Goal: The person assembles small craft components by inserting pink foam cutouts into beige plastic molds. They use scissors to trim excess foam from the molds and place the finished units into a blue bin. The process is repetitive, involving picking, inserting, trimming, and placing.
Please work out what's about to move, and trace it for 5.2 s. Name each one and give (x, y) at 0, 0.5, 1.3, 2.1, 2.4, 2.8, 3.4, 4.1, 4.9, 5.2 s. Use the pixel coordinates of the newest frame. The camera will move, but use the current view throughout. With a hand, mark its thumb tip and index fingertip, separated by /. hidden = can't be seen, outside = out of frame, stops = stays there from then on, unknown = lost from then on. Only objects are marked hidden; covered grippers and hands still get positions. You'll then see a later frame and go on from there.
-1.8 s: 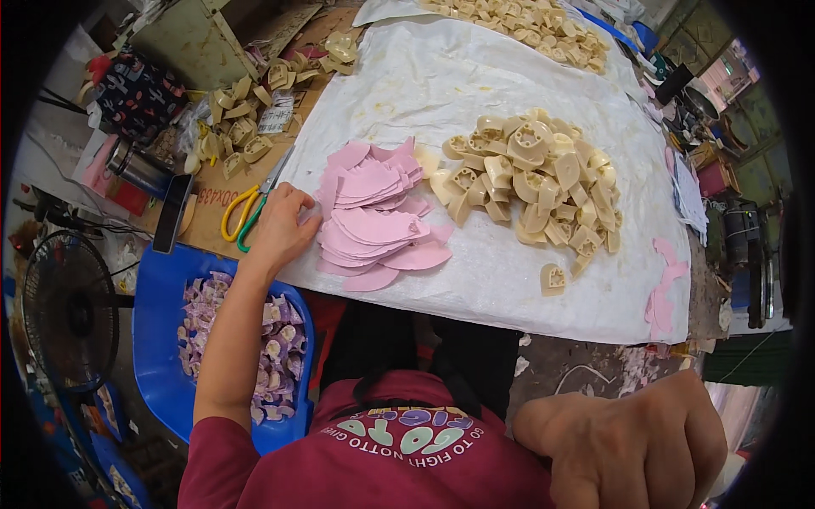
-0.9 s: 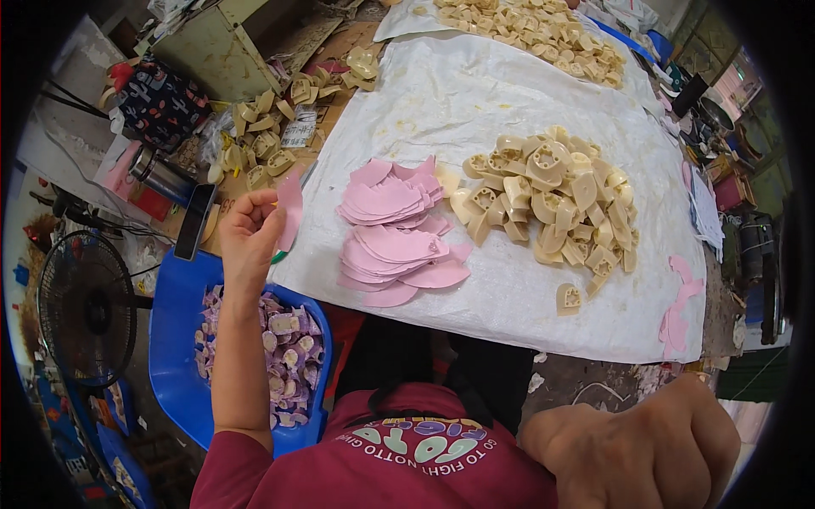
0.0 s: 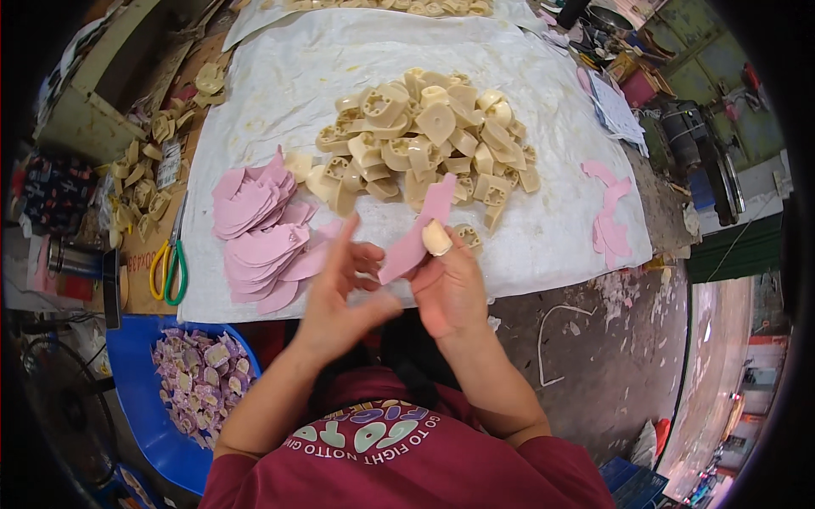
pink curved foam cutout: (419, 234) (355, 248) (354, 243) (310, 260) (306, 261) (304, 271) (324, 285) (345, 299) (350, 292) (360, 284)
beige plastic mold: (467, 238) (462, 235) (335, 320) (338, 292) (337, 292) (339, 277) (360, 279) (358, 287) (363, 283) (333, 314)
left hand: (400, 302)/(362, 223) (336, 239)/(361, 225) (318, 242)/(356, 227) (293, 266)/(327, 238) (293, 268)/(326, 238) (310, 271)/(324, 256) (356, 289)/(349, 277) (351, 277)/(367, 251) (352, 301)/(353, 290) (336, 326)/(325, 317)
right hand: (430, 229)/(417, 228) (463, 261)/(469, 230) (356, 333)/(342, 299) (359, 298)/(355, 273) (359, 298)/(355, 272) (370, 288)/(368, 271) (375, 288)/(374, 271) (371, 299)/(385, 278) (372, 300)/(386, 272) (392, 301)/(408, 214)

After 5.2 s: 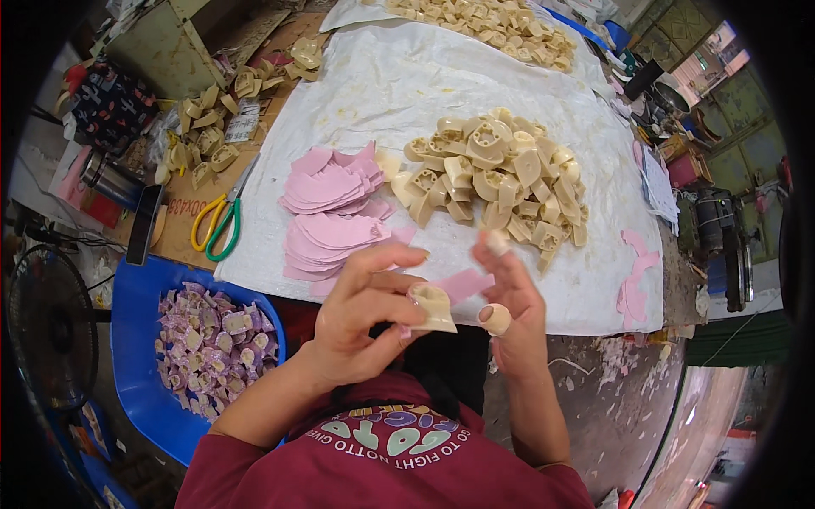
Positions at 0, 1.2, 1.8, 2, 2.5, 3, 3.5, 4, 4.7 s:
pink curved foam cutout: (456, 288) (443, 287) (442, 295) (450, 274) (429, 268) (405, 260) (406, 247) (414, 262) (431, 299)
beige plastic mold: (432, 308) (439, 273) (430, 288) (432, 290) (434, 274) (419, 273) (410, 276) (429, 273) (433, 289)
left hand: (417, 321)/(421, 309) (425, 288)/(430, 276) (428, 284)/(423, 271) (432, 287)/(427, 278) (422, 281)/(422, 255) (392, 259)/(418, 226) (402, 248)/(413, 216) (419, 267)/(417, 219) (422, 307)/(453, 239)
right hand: (470, 310)/(491, 239) (444, 297)/(458, 270) (446, 300)/(444, 279) (448, 291)/(446, 277) (446, 283)/(442, 272) (429, 283)/(425, 238) (420, 272)/(410, 242) (417, 295)/(421, 243) (460, 274)/(442, 261)

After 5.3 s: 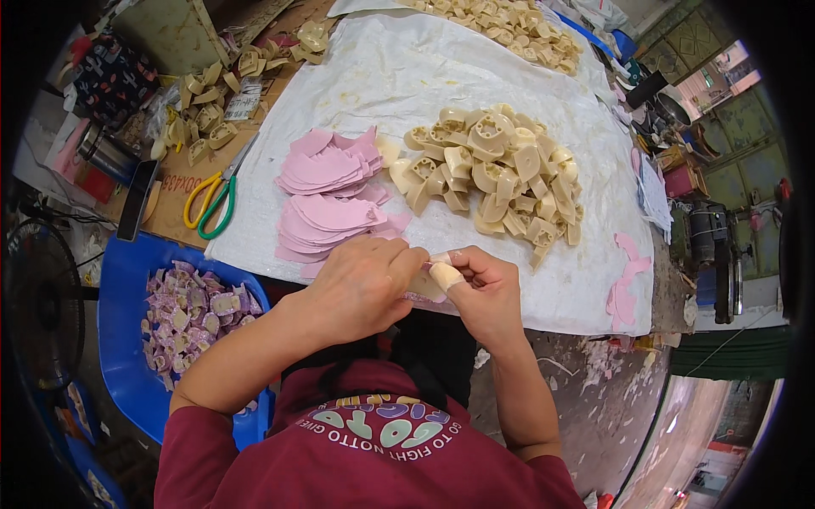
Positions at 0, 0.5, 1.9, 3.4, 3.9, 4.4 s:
pink curved foam cutout: (429, 302) (431, 262) hidden hidden hidden hidden
left hand: (404, 300)/(425, 256) (432, 290)/(417, 252) (410, 236)/(421, 208) (207, 325)/(184, 312) (263, 246)/(342, 229) (349, 326)/(356, 253)
right hand: (435, 274)/(431, 258) (462, 255)/(444, 247) (425, 262)/(409, 277) (446, 245)/(439, 235) (309, 394)/(279, 322) (528, 256)/(463, 284)

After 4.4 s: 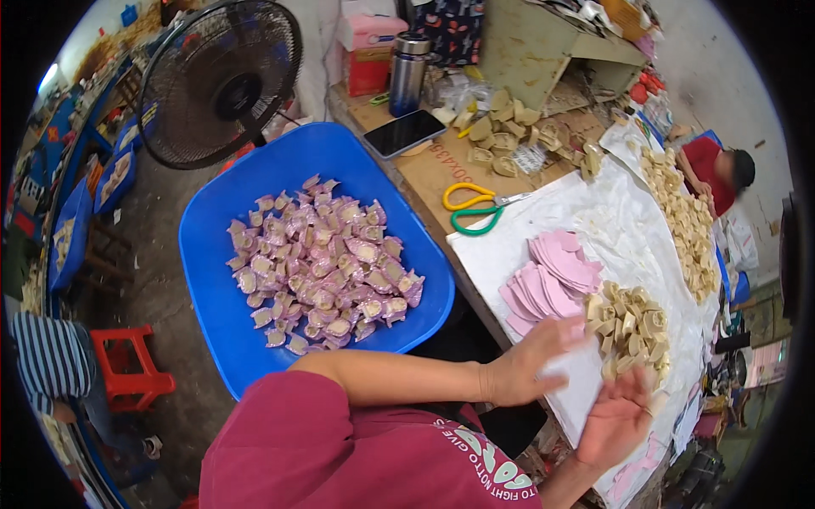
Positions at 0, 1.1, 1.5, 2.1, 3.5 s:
left hand: (573, 378)/(595, 342) (541, 430)/(580, 404) (537, 318)/(557, 276) (537, 315)/(546, 262) (548, 307)/(550, 251)
right hand: (658, 396)/(639, 391) (588, 386)/(569, 353) (600, 404)/(586, 385) (563, 375)/(563, 374) (576, 389)/(570, 383)

